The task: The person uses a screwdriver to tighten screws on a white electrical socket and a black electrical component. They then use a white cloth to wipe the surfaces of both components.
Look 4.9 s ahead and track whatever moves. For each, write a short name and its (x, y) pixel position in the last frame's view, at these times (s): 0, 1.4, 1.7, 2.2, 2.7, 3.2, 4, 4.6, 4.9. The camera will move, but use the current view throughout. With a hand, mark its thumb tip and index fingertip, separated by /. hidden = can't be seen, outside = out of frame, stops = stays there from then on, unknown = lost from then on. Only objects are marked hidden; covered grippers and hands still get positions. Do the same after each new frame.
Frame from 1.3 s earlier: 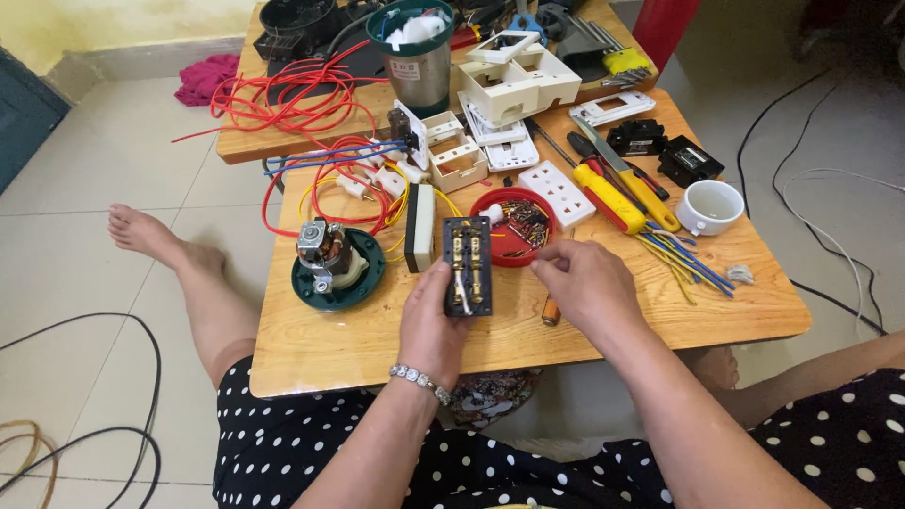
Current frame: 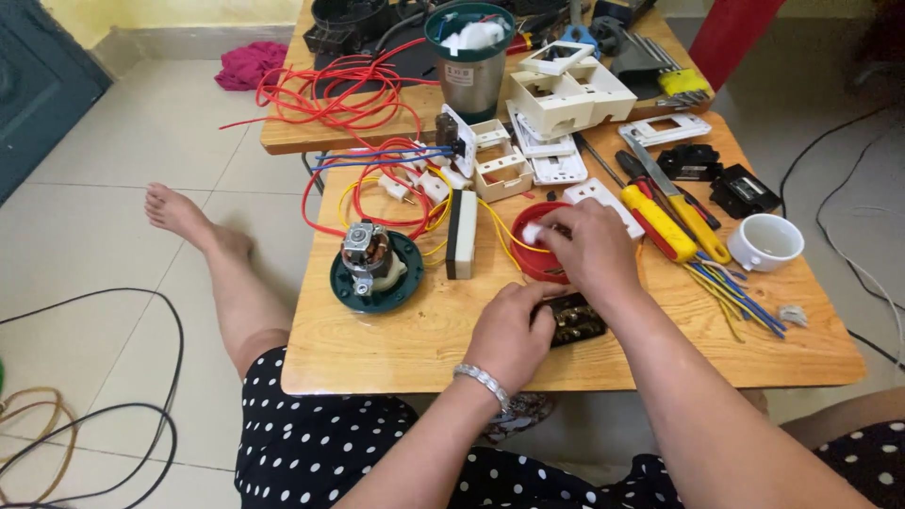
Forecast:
black socket base with brass contacts: (568, 320) (627, 278) stops
white and black power socket with yellow wire: (461, 233) (467, 261) (480, 276) (506, 312) (503, 305) (501, 300) (500, 309) stops
small white cloth wad: (533, 233) (571, 305) (576, 285) (536, 283) (468, 313) (459, 312) (524, 283) (501, 298) (489, 307)
left hand: (548, 313)/(563, 290) (447, 300)/(446, 254) (457, 310)/(453, 265) (481, 350)/(481, 281) (493, 339)/(483, 302) (489, 338)/(483, 304) (498, 347)/(484, 301) stops
right hand: (542, 234)/(540, 226) (581, 313)/(574, 302) (587, 289)/(584, 279) (549, 288)/(545, 277) (480, 320)/(482, 315) (470, 323)/(475, 318) (532, 292)/(536, 285) (511, 302)/(509, 295) (500, 316)/(501, 307)

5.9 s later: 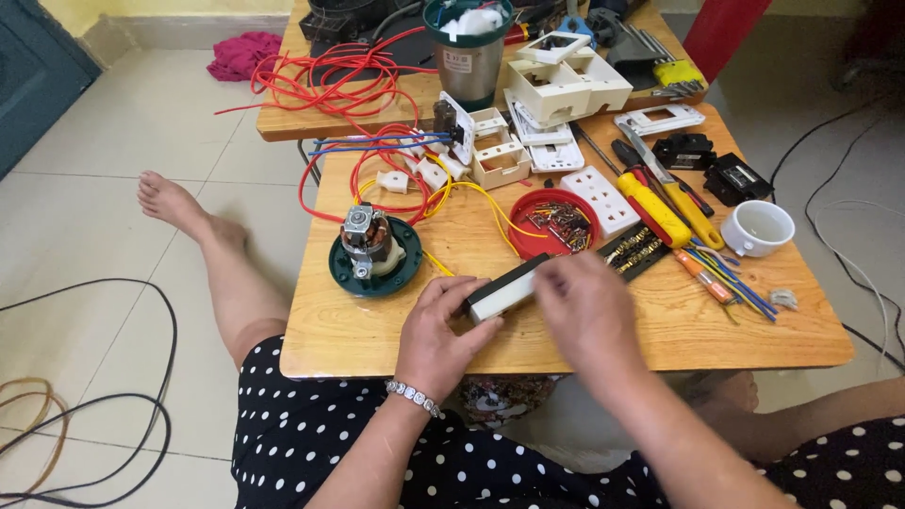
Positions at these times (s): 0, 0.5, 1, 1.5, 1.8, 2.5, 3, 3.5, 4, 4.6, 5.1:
small white cloth wad: (518, 271) (529, 262) (497, 277) (470, 293) (511, 271) (513, 272) (524, 255) (527, 256) (507, 270) (525, 257) (532, 251)
right hand: (539, 285)/(538, 280) (536, 269)/(539, 264) (504, 280)/(504, 273) (477, 299)/(479, 292) (514, 281)/(518, 274) (515, 280)/(518, 275) (531, 261)/(534, 262) (533, 261)/(540, 259) (515, 273)/(519, 271) (533, 263)/(533, 259) (536, 259)/(542, 258)

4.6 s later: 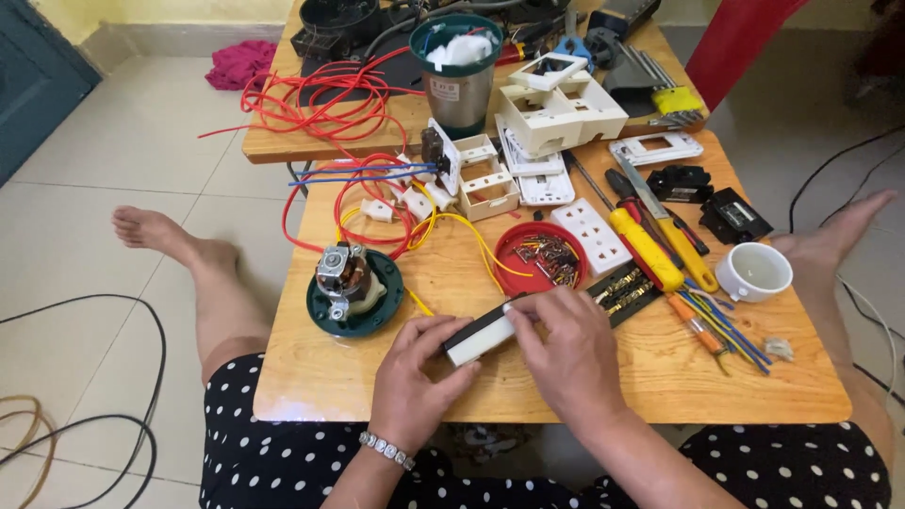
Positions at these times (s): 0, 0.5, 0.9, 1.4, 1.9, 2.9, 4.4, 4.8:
white and black power socket with yellow wire: (486, 332) (486, 334) (484, 343) (488, 346) (512, 329) (508, 315) (503, 313) (497, 322)
small white cloth wad: (508, 308) (515, 302) (503, 317) (502, 325) (562, 313) (559, 288) (490, 319) (494, 307)
left hand: (473, 371)/(467, 326) (473, 375)/(468, 328) (476, 380)/(468, 329) (476, 383)/(469, 330) (529, 355)/(508, 298) (523, 346)/(500, 307) (517, 342)/(502, 313) (517, 345)/(502, 314)
right hand: (516, 315)/(516, 311) (519, 311)/(525, 309) (509, 326)/(513, 325) (509, 333)/(513, 332) (562, 323)/(564, 315) (569, 292)/(559, 276) (496, 324)/(491, 316) (499, 311)/(499, 303)

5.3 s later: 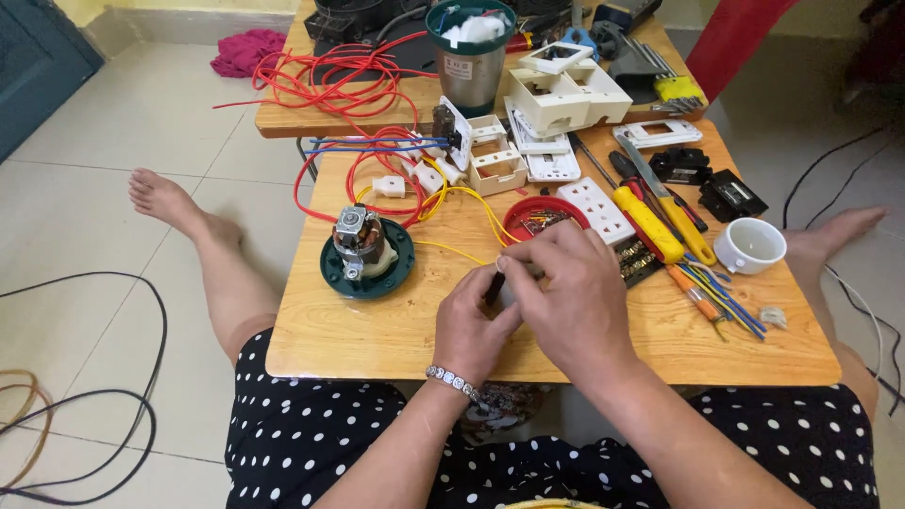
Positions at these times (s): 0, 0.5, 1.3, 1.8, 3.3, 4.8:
white and black power socket with yellow wire: (502, 283) (520, 276) (519, 278) (516, 278) (490, 300) (512, 289)
small white cloth wad: (501, 259) (559, 249) (538, 244) (532, 245) (484, 299) (474, 306)
left hand: (528, 304)/(513, 277) (532, 304)/(512, 274) (530, 307)/(514, 275) (530, 307)/(512, 274) (489, 328)/(473, 294) (483, 323)/(476, 295)
right hand: (505, 265)/(505, 259) (562, 252)/(563, 246) (541, 253)/(546, 247) (535, 255)/(541, 250) (488, 292)/(493, 288) (477, 308)/(483, 307)

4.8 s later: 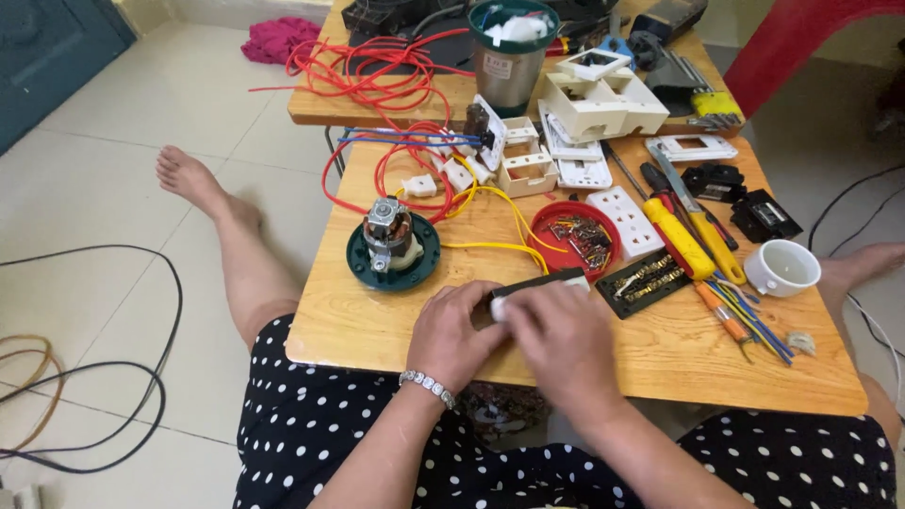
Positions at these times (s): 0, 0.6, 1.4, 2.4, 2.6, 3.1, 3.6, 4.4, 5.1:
small white cloth wad: (499, 307) (560, 280) (527, 290) (562, 286) (578, 278) (578, 262) (564, 263) (557, 267) (550, 271)
right hand: (502, 309)/(508, 308) (561, 288)/(561, 278) (532, 296)/(533, 291) (564, 291)/(568, 287) (576, 287)/(581, 281) (580, 270)/(579, 262) (569, 273)/(574, 268) (559, 274)/(565, 272) (553, 279)/(557, 276)

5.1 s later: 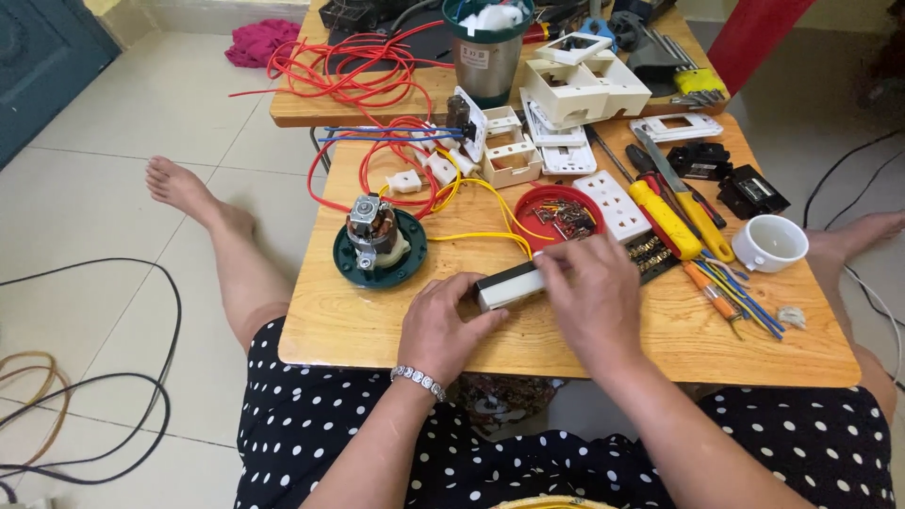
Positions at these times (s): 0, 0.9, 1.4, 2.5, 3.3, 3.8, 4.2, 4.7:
white and black power socket with yellow wire: (520, 283) (520, 276) (524, 278) (551, 265) (537, 263) (530, 265) (522, 270) (533, 264)
small white cloth wad: (537, 256) (476, 293) (482, 297) (603, 257) (560, 240) (545, 236) (522, 250) (550, 257)
left hand: (500, 319)/(487, 287) (488, 309)/(485, 289) (493, 314)/(486, 290) (565, 286)/(554, 253) (542, 293)/(527, 251) stops
right hand: (540, 263)/(544, 261) (481, 302)/(479, 297) (486, 302)/(487, 294) (606, 265)/(608, 258) (565, 243)/(567, 237) (553, 240)/(555, 237) (526, 252)/(533, 245) (551, 259)/(555, 252)

